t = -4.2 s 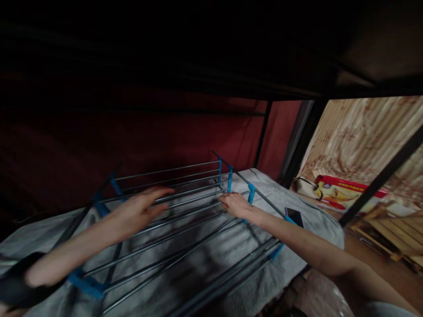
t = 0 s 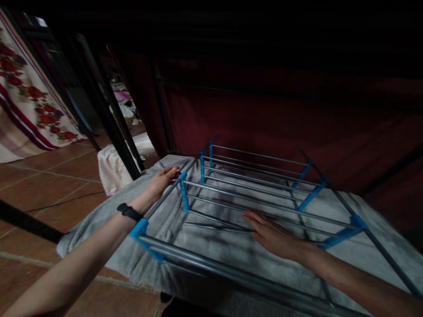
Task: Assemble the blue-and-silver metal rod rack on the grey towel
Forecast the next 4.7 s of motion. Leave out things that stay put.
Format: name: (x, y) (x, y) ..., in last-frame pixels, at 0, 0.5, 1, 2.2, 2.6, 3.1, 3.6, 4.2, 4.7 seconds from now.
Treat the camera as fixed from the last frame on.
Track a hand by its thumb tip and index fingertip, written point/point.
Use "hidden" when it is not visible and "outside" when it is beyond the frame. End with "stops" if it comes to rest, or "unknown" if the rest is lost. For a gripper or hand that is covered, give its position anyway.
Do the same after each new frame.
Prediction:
left hand: (179, 169)/(180, 170) (190, 200)/(190, 192) (190, 197)/(191, 195) (189, 210)/(190, 204) (189, 214)/(191, 209) stops
right hand: (254, 234)/(240, 220) (224, 208)/(221, 208) (225, 208)/(222, 210) (237, 234)/(228, 234) (229, 232)/(216, 229) (229, 223)/(221, 223) (225, 226)/(218, 226) (226, 220)/(219, 218) (228, 220)/(218, 214)

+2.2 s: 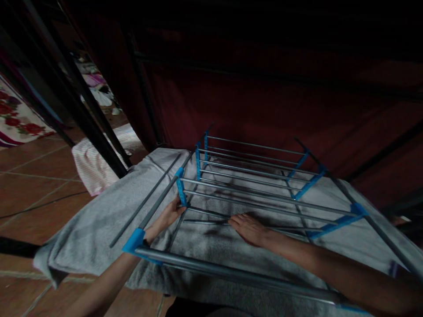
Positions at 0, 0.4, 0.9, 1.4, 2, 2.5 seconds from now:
right hand: (239, 227)/(230, 228) (230, 226)/(217, 224) (230, 217)/(222, 217) (226, 220)/(219, 220) (226, 214)/(219, 213) (229, 214)/(218, 208)

